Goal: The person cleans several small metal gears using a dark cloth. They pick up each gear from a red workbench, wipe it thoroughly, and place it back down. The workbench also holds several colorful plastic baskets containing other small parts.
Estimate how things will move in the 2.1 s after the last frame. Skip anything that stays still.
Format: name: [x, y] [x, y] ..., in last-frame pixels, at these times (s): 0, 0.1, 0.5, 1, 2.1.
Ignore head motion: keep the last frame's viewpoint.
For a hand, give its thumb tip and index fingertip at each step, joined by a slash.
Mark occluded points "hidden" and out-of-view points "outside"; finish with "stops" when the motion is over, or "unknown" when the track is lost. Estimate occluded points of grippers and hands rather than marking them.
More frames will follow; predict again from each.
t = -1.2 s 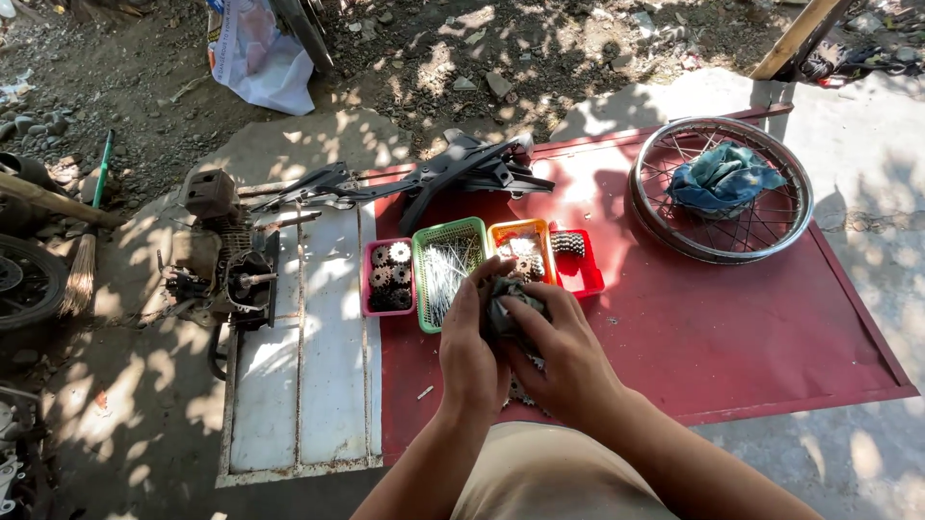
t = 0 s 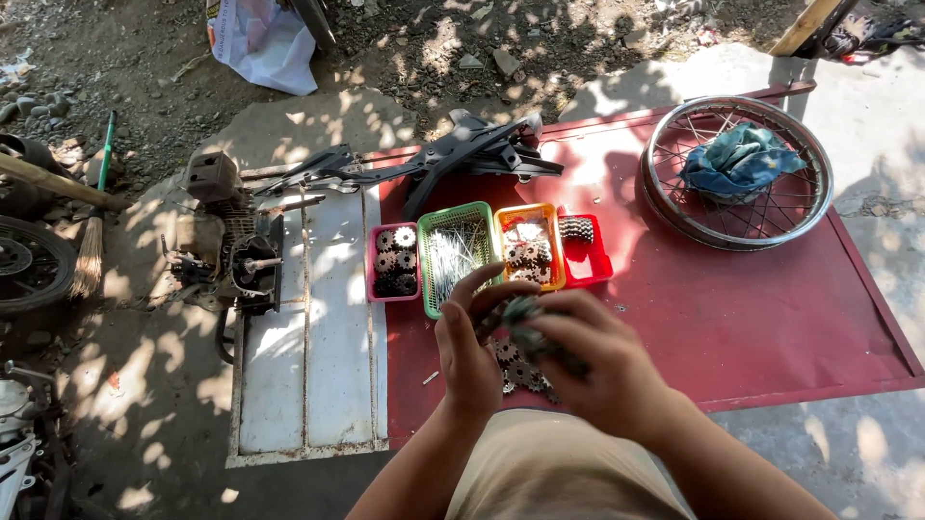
dark grey-green cloth: [532, 332] [559, 314] [543, 331] [572, 304] [538, 335]
small metal gear: [493, 318] [500, 316] [505, 325] [512, 336] hidden
left hand: [445, 309]/[502, 265] [454, 316]/[501, 269] [550, 343]/[530, 291] [544, 338]/[526, 271] [534, 335]/[518, 253]
right hand: [540, 362]/[524, 325] [564, 341]/[558, 297] [547, 337]/[536, 307] [582, 299]/[572, 278] [539, 335]/[520, 319]

